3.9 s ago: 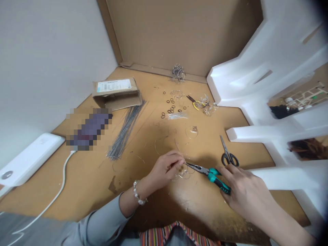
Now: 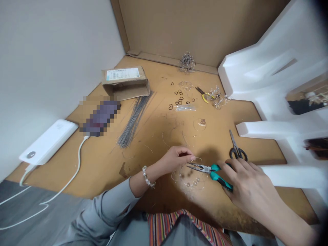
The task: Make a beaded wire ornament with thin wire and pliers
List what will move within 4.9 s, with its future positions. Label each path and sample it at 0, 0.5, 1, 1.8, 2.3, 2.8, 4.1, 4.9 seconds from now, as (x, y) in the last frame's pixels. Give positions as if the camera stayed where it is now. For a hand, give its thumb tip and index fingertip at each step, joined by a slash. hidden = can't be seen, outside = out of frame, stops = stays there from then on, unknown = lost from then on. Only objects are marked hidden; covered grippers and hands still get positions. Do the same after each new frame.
teal-handled needle-nose pliers: (212, 171) (208, 171) (207, 168) (208, 168) (209, 166) (208, 166) (207, 166) (212, 166)
beaded wire loop: (190, 174) (188, 172) (187, 167) (188, 165) (189, 166) (187, 166) (193, 161) (192, 158)
left hand: (197, 159)/(194, 162) (194, 156)/(192, 156) (192, 153)/(192, 153) (193, 154)/(193, 152) (192, 153)/(193, 151) (193, 154)/(193, 153) (188, 158)/(188, 150) (190, 154)/(190, 154)
right hand: (227, 178)/(219, 166) (228, 180)/(218, 169) (223, 175)/(215, 165) (220, 175)/(215, 163) (219, 170)/(215, 160) (216, 172)/(213, 161) (212, 171)/(212, 162) (215, 172)/(216, 163)

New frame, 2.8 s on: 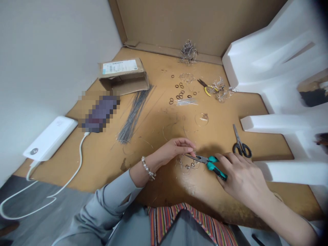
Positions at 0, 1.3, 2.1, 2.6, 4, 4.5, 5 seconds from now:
teal-handled needle-nose pliers: (210, 162) (209, 161) (214, 161) (217, 158) (218, 162) stops
beaded wire loop: (189, 162) (194, 157) (193, 154) (193, 157) stops
left hand: (194, 150)/(195, 148) (189, 154)/(189, 146) (192, 150)/(191, 150) (191, 151)/(192, 153) (193, 153)/(192, 155) (195, 154)/(193, 155) (194, 151)/(193, 153)
right hand: (219, 168)/(216, 157) (214, 167)/(214, 158) (217, 168)/(218, 159) (223, 164)/(224, 153) (238, 173)/(230, 164) (242, 175)/(231, 164) (239, 173)/(232, 163)

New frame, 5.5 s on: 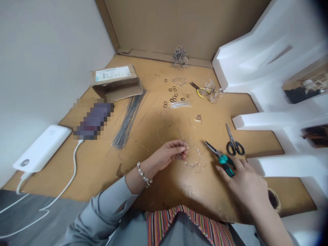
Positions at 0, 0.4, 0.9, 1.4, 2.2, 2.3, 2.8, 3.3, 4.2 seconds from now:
teal-handled needle-nose pliers: (221, 157) (209, 149) (209, 145) stops
beaded wire loop: (192, 159) (192, 160) (192, 153) (191, 152) (192, 153) (191, 153) (186, 157) (191, 154) (190, 155)
right hand: (220, 165)/(229, 157) (207, 156)/(215, 146) (207, 154)/(205, 145) (198, 148)/(196, 152) (199, 148)/(197, 153) (197, 150)/(196, 154) (195, 154)/(190, 151) (199, 150)/(196, 150) (199, 151)/(196, 150)

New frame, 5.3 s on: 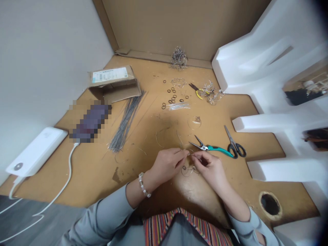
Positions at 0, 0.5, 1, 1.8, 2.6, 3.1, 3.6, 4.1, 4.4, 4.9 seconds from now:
beaded wire loop: (189, 163) (188, 164) (188, 165) (187, 167) (188, 168) (186, 168) (185, 168) (185, 169) stops
left hand: (184, 157)/(188, 155) (185, 156)/(188, 157) (185, 151)/(187, 154) (187, 151)/(186, 154) (189, 159)/(188, 157) (188, 155)/(187, 156) (186, 154)/(186, 156) (185, 151)/(185, 155) (186, 154)/(186, 158) (193, 163)/(187, 160)
right hand: (194, 158)/(192, 158) (194, 158)/(190, 158) (192, 160)/(189, 162) (192, 161)/(191, 159) (193, 162)/(194, 165) (191, 163)/(191, 165) (192, 163)/(192, 168) stops

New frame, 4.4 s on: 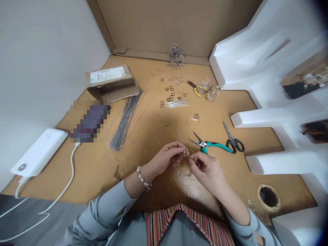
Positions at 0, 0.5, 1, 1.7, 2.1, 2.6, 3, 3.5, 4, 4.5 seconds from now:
teal-handled needle-nose pliers: (207, 146) (207, 146) (207, 146) (207, 146) (207, 146) (207, 146) (206, 148) (214, 165) (207, 162) (208, 164)
beaded wire loop: (184, 165) (186, 166) (184, 167) (184, 167) (185, 166) (181, 173) (182, 170) (183, 162) stops
left hand: (184, 150)/(185, 154) (191, 158)/(186, 155) (189, 156)/(185, 154) (188, 155)/(185, 153) (188, 154)/(184, 154) (187, 155)/(184, 154) (187, 154)/(183, 153) (181, 150)/(180, 151) (182, 151)/(181, 152) (184, 151)/(181, 152)
right hand: (191, 161)/(191, 164) (191, 159)/(192, 163) (190, 161)/(192, 167) (191, 161)/(191, 166) (198, 159)/(199, 155) (210, 160)/(215, 144) (212, 157)/(212, 145) (224, 173)/(220, 159) (222, 169)/(215, 157) (220, 170)/(216, 161)

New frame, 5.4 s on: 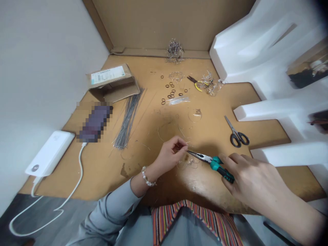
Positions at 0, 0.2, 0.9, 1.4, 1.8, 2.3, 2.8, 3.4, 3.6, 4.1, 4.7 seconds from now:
teal-handled needle-nose pliers: (214, 162) (216, 159) (230, 161) (212, 157) (213, 158) (213, 158) (214, 159) (215, 159) stops
right hand: (227, 171)/(222, 160) (228, 168)/(223, 154) (240, 170)/(236, 154) (230, 163)/(220, 153) (233, 163)/(222, 154) (230, 165)/(223, 155) (232, 167)/(224, 157) (232, 167)/(224, 156) (232, 167)/(224, 155) (233, 167)/(225, 156) (230, 169)/(224, 158)

